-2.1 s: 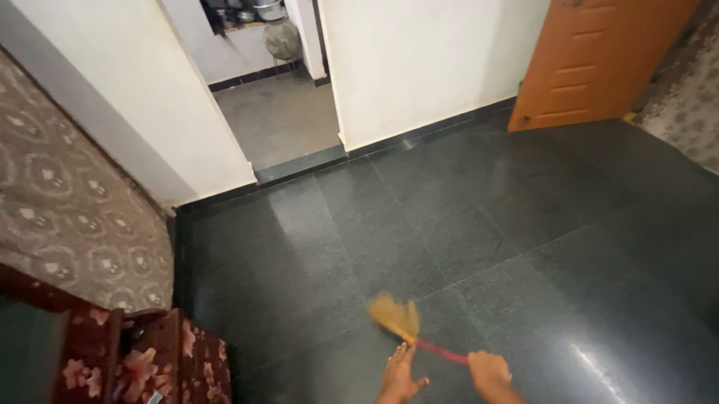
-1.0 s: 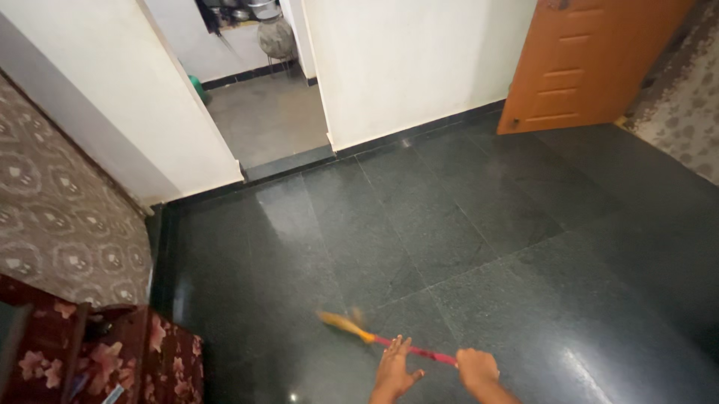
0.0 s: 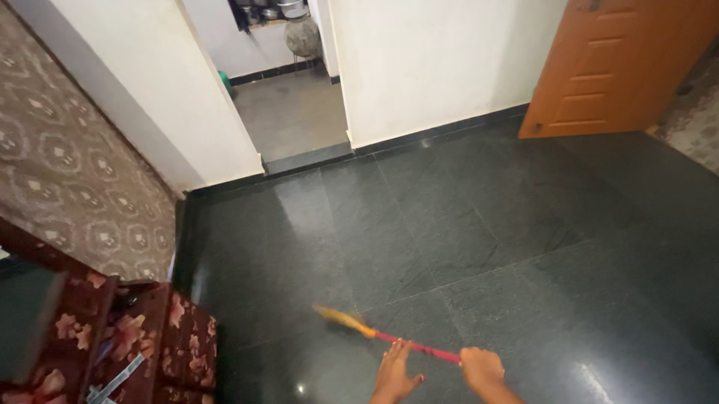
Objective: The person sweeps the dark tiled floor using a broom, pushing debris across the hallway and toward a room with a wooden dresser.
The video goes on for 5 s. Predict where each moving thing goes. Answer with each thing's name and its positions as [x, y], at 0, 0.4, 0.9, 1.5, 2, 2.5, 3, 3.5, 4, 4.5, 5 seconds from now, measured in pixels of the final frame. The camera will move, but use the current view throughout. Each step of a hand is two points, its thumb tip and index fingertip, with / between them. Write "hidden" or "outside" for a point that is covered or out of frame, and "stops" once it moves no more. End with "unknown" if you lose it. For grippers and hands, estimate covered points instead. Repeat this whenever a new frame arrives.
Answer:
grass broom with pink handle: [380, 336] [406, 320] [370, 335] [380, 351] [379, 315] [362, 359] [410, 323] [357, 345] [386, 355] [367, 333] [364, 380]
left hand: [424, 379]/[408, 338] [420, 382]/[406, 342] [415, 389]/[401, 347] [411, 397]/[400, 353] [413, 400]/[401, 356] [417, 400]/[407, 353] outside/[415, 362] outside/[417, 362] outside/[414, 364] outside/[409, 363] outside/[416, 376]
right hand: [461, 364]/[466, 362] [471, 361]/[472, 364] [453, 372]/[460, 374] [460, 391]/[461, 393] [456, 372]/[457, 375] [445, 395]/[448, 395] [478, 383]/[477, 385] [449, 387]/[456, 389] [461, 390]/[462, 392] [448, 379]/[452, 382] outside

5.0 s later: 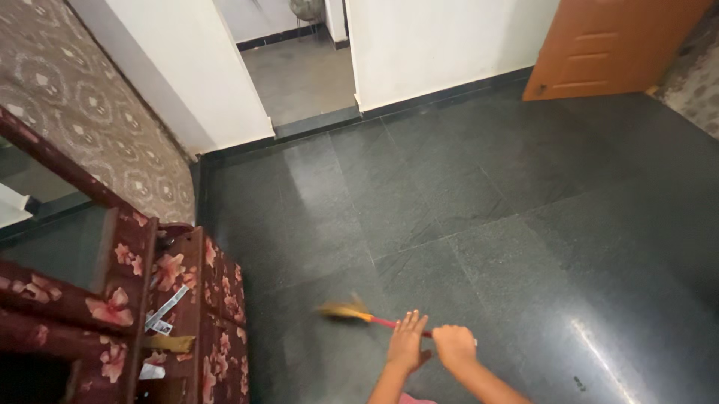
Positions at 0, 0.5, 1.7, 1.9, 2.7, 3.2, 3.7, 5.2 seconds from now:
grass broom with pink handle: [376, 321] [359, 300] [407, 296] [428, 263] [419, 277] [380, 308] [374, 271] [365, 278]
left hand: [428, 355]/[424, 317] [386, 282]/[386, 277] [371, 314]/[382, 313] [360, 318]/[376, 313] [382, 331]/[387, 329] [389, 351]/[387, 358] [381, 355]/[380, 356] [375, 372]/[368, 360]
right hand: [443, 341]/[442, 341] [403, 290]/[410, 276] [385, 318]/[378, 318] [395, 306]/[388, 302] [389, 328]/[389, 322] [377, 356]/[376, 351] [374, 337]/[373, 336] [369, 337]/[365, 334]

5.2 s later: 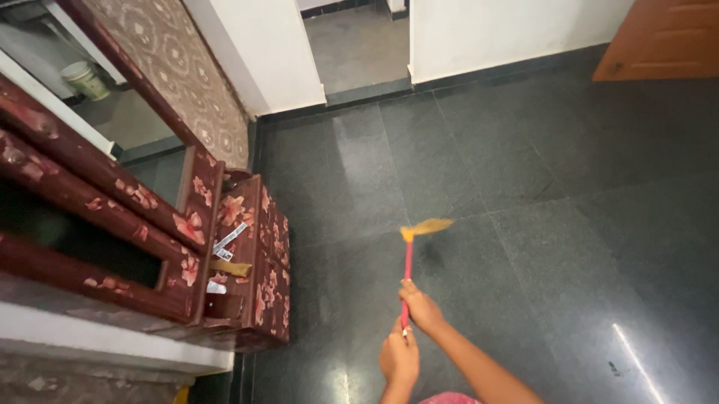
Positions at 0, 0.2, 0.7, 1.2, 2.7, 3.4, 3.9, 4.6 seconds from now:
grass broom with pink handle: [409, 244] [410, 278] [429, 236] [468, 285] [476, 301] [469, 327] [415, 291] [411, 273]
left hand: [409, 329]/[403, 318] [409, 333]/[406, 329] [427, 320]/[419, 308] [441, 329]/[437, 325] [444, 340]/[441, 337] [433, 359]/[431, 358] [426, 368]/[419, 357] [417, 369]/[409, 357]
right hand: [406, 300]/[402, 296] [403, 316]/[402, 314] [423, 294]/[421, 289] [444, 314]/[441, 310] [447, 329]/[446, 329] [437, 351]/[435, 346] [412, 339]/[411, 337] [408, 335]/[406, 331]

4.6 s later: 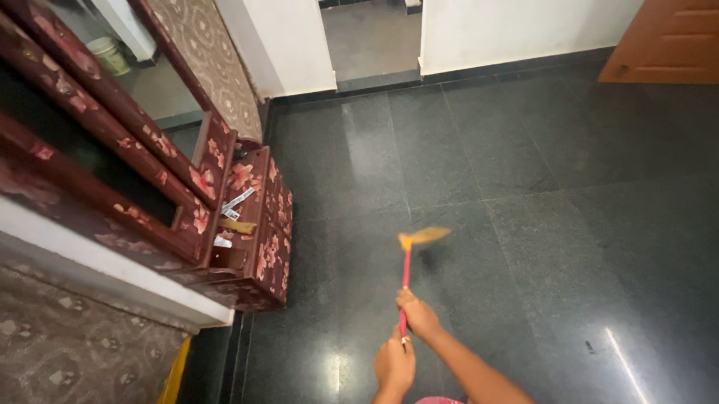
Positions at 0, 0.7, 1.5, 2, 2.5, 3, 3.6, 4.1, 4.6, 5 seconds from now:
grass broom with pink handle: [407, 251] [418, 252] [436, 263] [477, 313] [441, 285] [471, 264] [494, 315] [443, 295] [458, 289] [417, 334]
left hand: [407, 338]/[401, 328] [406, 339]/[402, 329] [429, 349]/[424, 341] [442, 359]/[437, 362] [443, 350]/[438, 356] [452, 350]/[447, 349] [453, 352]/[448, 357] [440, 361]/[435, 361] [434, 370]/[430, 377] [416, 379]/[412, 388]
right hand: [401, 309]/[399, 305] [407, 308]/[406, 307] [427, 318]/[424, 315] [447, 341]/[445, 340] [434, 329]/[433, 327] [450, 317]/[449, 316] [463, 341]/[458, 338] [432, 339]/[432, 337] [436, 341]/[434, 340] [408, 366]/[406, 366]

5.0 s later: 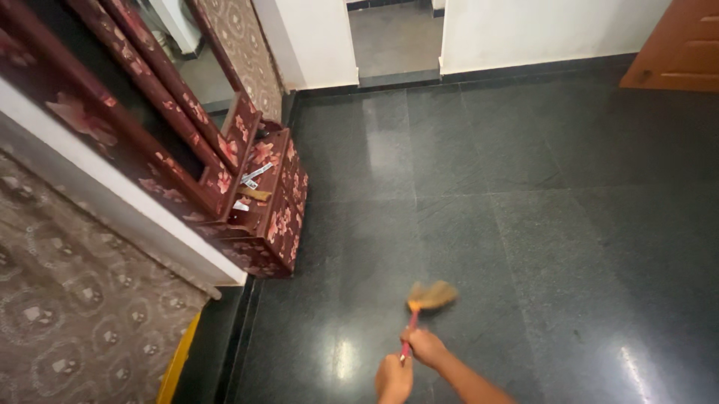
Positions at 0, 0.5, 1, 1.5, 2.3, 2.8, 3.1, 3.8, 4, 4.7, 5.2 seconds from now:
grass broom with pink handle: [415, 313] [427, 280] [446, 342] [404, 298] [440, 297] [486, 330] [443, 307] [452, 296] [420, 323] [407, 302] [448, 361]
left hand: [410, 355]/[406, 363] [400, 359]/[398, 367] [401, 368]/[398, 376] [409, 365]/[403, 374] [440, 371]/[432, 375] [435, 372]/[432, 372] [440, 373]/[435, 370] [445, 385]/[441, 370] [428, 389]/[425, 375] [402, 382]/[402, 374] [385, 375]/[391, 393]
right hand: [402, 341]/[401, 341] [406, 331]/[403, 330] [410, 363]/[405, 361] [397, 345]/[397, 343] [430, 347]/[427, 343] [447, 361]/[445, 357] [431, 352]/[430, 350] [437, 354]/[436, 350] [414, 372]/[415, 367] [395, 360]/[396, 354] [400, 381]/[398, 381]

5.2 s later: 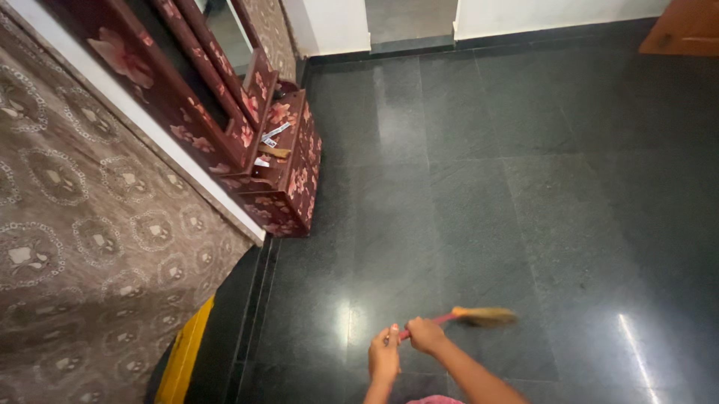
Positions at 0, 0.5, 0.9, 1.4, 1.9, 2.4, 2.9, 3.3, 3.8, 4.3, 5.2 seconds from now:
grass broom with pink handle: [453, 315] [409, 291] [469, 295] [419, 317] [455, 266] [489, 330] [446, 286] [499, 310] [438, 295] [467, 285] [423, 279]
left hand: [394, 327]/[399, 344] [394, 325]/[400, 335] [415, 330]/[418, 345] [410, 340]/[408, 346] [439, 337]/[442, 341] [441, 343]/[446, 350] [443, 337]/[443, 335] [446, 332]/[455, 332] [420, 343]/[426, 343] [417, 344]/[426, 344] [400, 360]/[408, 353]
right hand: [407, 334]/[405, 335] [389, 327]/[391, 325] [425, 330]/[423, 326] [396, 350]/[401, 343] [428, 324]/[434, 318] [438, 345]/[445, 346] [430, 328]/[432, 323] [451, 335]/[451, 335] [415, 334]/[417, 331] [431, 326]/[426, 323] [407, 338]/[401, 333]

